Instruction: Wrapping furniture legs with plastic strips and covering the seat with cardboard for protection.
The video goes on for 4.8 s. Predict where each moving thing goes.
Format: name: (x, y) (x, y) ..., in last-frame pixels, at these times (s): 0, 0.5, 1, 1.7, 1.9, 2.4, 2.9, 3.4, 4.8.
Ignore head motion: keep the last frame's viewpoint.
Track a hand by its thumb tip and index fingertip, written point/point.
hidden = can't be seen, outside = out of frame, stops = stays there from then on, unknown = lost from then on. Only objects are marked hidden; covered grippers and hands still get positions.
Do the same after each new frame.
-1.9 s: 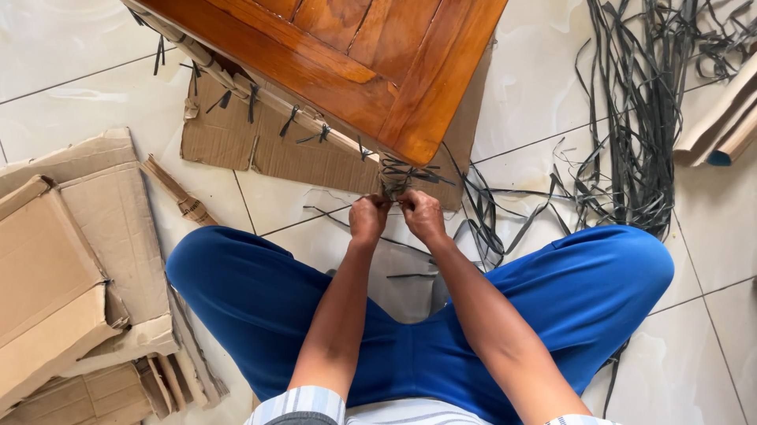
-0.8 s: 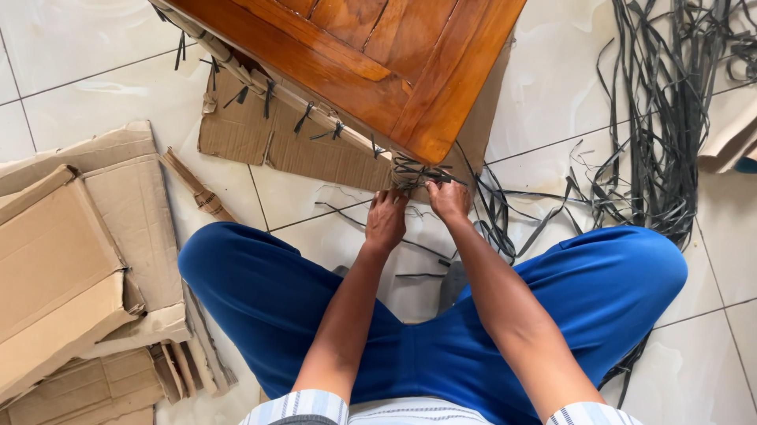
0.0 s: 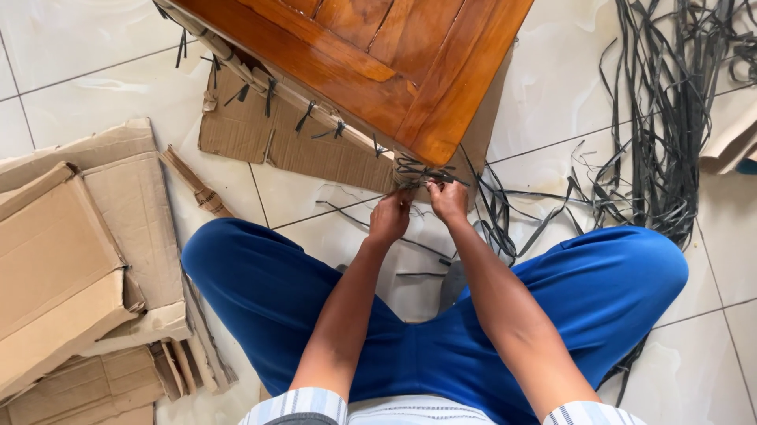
left hand: (406, 205)/(410, 202) (404, 198)/(404, 198) (405, 194)/(405, 194) (406, 189)/(397, 188) (406, 190)/(399, 189) (405, 187)/(400, 189) (403, 186)/(399, 187) (401, 186)/(396, 187) (389, 183)/(389, 183)
right hand: (429, 186)/(430, 185) (415, 196)/(412, 189) (410, 200)/(409, 193) (410, 199)/(408, 195) (411, 199)/(409, 195) (408, 195)/(407, 192) (411, 190)/(412, 186) (412, 194)/(406, 187) (420, 203)/(422, 202)

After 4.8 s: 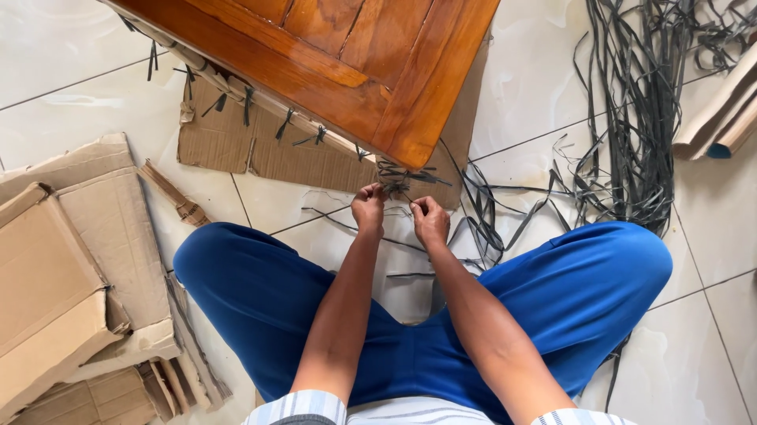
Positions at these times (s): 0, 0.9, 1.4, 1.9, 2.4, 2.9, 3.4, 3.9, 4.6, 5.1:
varnished wooden chair: (341, 54) (341, 54) (341, 54) (341, 54) (341, 54) (303, 31) (268, 29) (238, 34) (253, 29) (260, 20)
short dark plastic strip: (397, 195) (399, 196) (399, 203) (395, 218) (395, 218) (395, 218) (395, 218) hidden hidden hidden
left hand: (380, 187)/(380, 187) (376, 184)/(374, 181) (401, 203)/(402, 205) (372, 187)/(369, 185) (339, 160)/(304, 127) (372, 127)/(321, 99) (277, 138)/(254, 117) (107, 163)/(118, 149) (117, 256)/(128, 226) (67, 236)/(35, 197)
right hand: (411, 206)/(414, 205) (437, 193)/(442, 188) (462, 209)/(472, 198) (511, 231)/(525, 239) (510, 175)/(510, 173) (502, 137)/(499, 128) (479, 108)/(476, 98) outside/(487, 3) outside (531, 31)/(518, 28)

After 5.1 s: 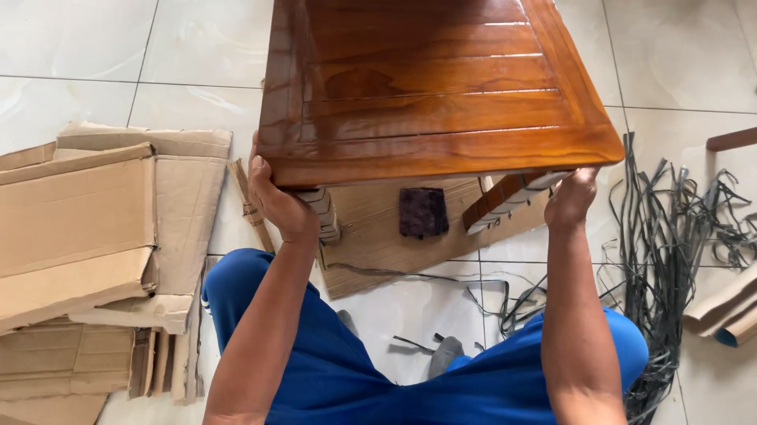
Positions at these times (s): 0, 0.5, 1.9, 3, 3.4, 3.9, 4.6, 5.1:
varnished wooden chair: (426, 83) (479, 110) (398, 108) stops
creased cardboard sheet with a hole: (187, 213) (187, 213) (187, 213) (175, 205) (177, 194) (206, 224) (248, 163) (462, 145)
left hand: (264, 161)/(258, 130) (291, 143)/(296, 114) (142, 287)/(145, 285) (154, 299)/(148, 324) (174, 273)/(183, 270) (241, 298)/(249, 289) (298, 303)/(295, 295) (341, 318)/(329, 284)
right hand: (607, 151)/(593, 149) (624, 224)/(630, 224) (297, 317)/(303, 295) (289, 309)/(298, 290) (289, 308)/(296, 293) (250, 259)/(249, 256) (328, 285)/(322, 267) (441, 339)/(461, 302)

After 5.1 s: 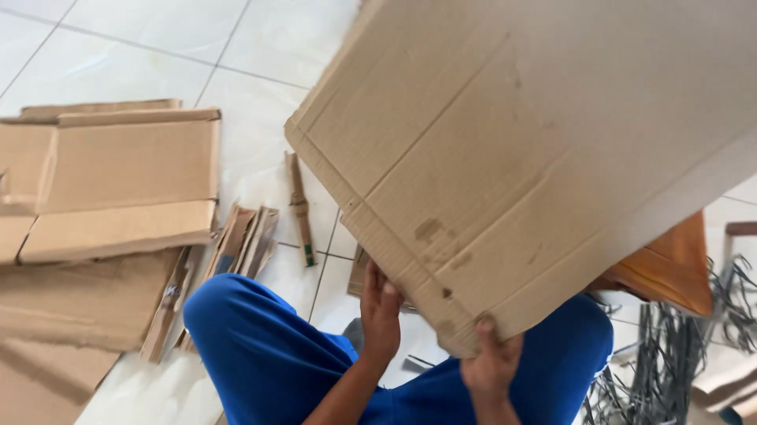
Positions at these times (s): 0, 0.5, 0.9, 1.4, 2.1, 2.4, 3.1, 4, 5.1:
creased cardboard sheet with a hole: (520, 153) (549, 244) (606, 219) (621, 149) (595, 144) (605, 141) (618, 155) (602, 161) (602, 161)
long dark plastic strip: hidden hidden hidden hidden hidden hidden hidden (551, 338) (612, 342)
small metal blade: hidden hidden hidden hidden hidden hidden hidden (515, 338) (506, 264)
left hand: (391, 284)/(379, 253) (391, 256)/(376, 215) (447, 171)/(420, 116) (472, 93)/(458, 61) (513, 42)/(478, 61) (513, 44)/(482, 64) (596, 73)/(612, 67) (515, 344)/(517, 339) (505, 267)/(507, 271)
right hand: (483, 327)/(505, 297) (526, 398)/(528, 375) (716, 424)/(743, 422) outside (746, 183)/(755, 194) outside/(745, 205) outside/(718, 242) (560, 346)/(554, 346) (672, 354)/(675, 358)

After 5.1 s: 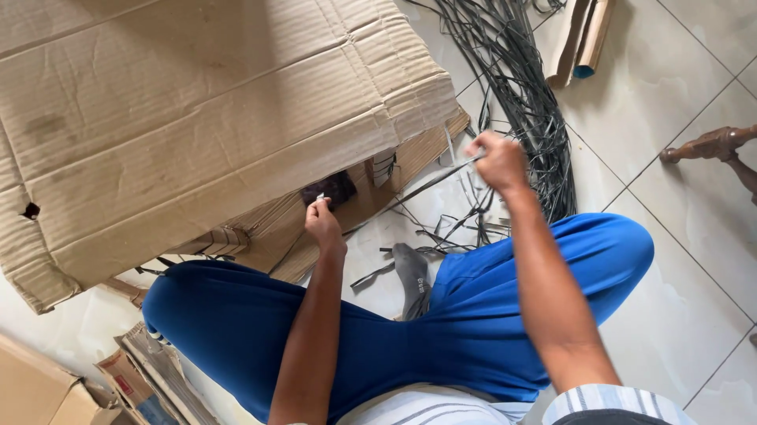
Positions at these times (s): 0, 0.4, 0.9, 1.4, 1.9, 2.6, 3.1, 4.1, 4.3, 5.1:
long dark plastic strip: (432, 183) (454, 174) (442, 163) (403, 214) (303, 238) (197, 271) (205, 281) (251, 268) (259, 261) (253, 252)
left hand: (323, 202)/(329, 201) (323, 206)/(326, 205) (358, 209)/(331, 194) (407, 235)/(410, 234) (299, 254)/(301, 252) outside outside/(14, 260) (350, 259)/(358, 279) (356, 232)/(372, 239) (344, 163)/(365, 173)
right hand: (470, 151)/(474, 151) (531, 97)/(539, 95) (470, 116)/(453, 131) (405, 152)/(391, 169) (307, 239)/(301, 222) (227, 206)/(232, 184) (250, 204)/(250, 190) (366, 177)/(359, 183) (367, 184)/(366, 199) (358, 178)/(356, 182)

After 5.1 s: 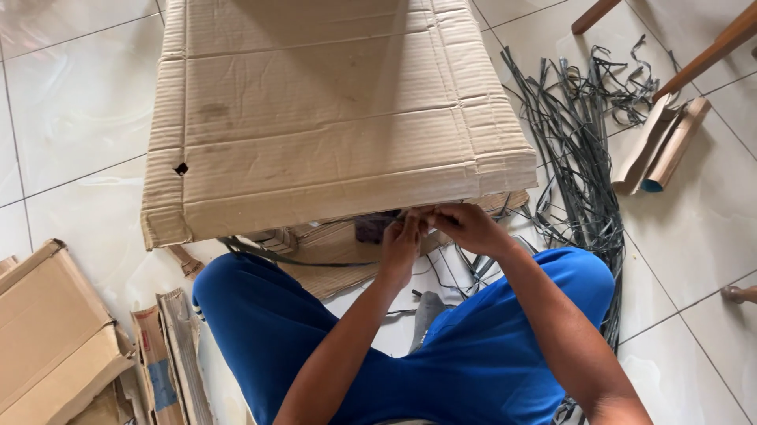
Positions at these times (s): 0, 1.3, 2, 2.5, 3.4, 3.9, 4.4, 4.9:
long dark plastic strip: (319, 262) (270, 253) (523, 120) (78, 273) (277, 158) (274, 158) (309, 145) (332, 143)
left hand: (414, 205)/(430, 219) (322, 243)/(320, 235) (229, 267)/(232, 257) (34, 152)/(47, 137) (490, 94)/(509, 82) (483, 136)/(488, 83) (147, 166)/(142, 161) (172, 153)/(174, 141)
right hand: (426, 219)/(423, 223) (508, 145)/(501, 133) (550, 110)/(545, 109) (468, 122)/(472, 117) (469, 135)/(476, 125) (470, 128)/(464, 129) (464, 126)/(471, 132) (482, 107)/(485, 116)

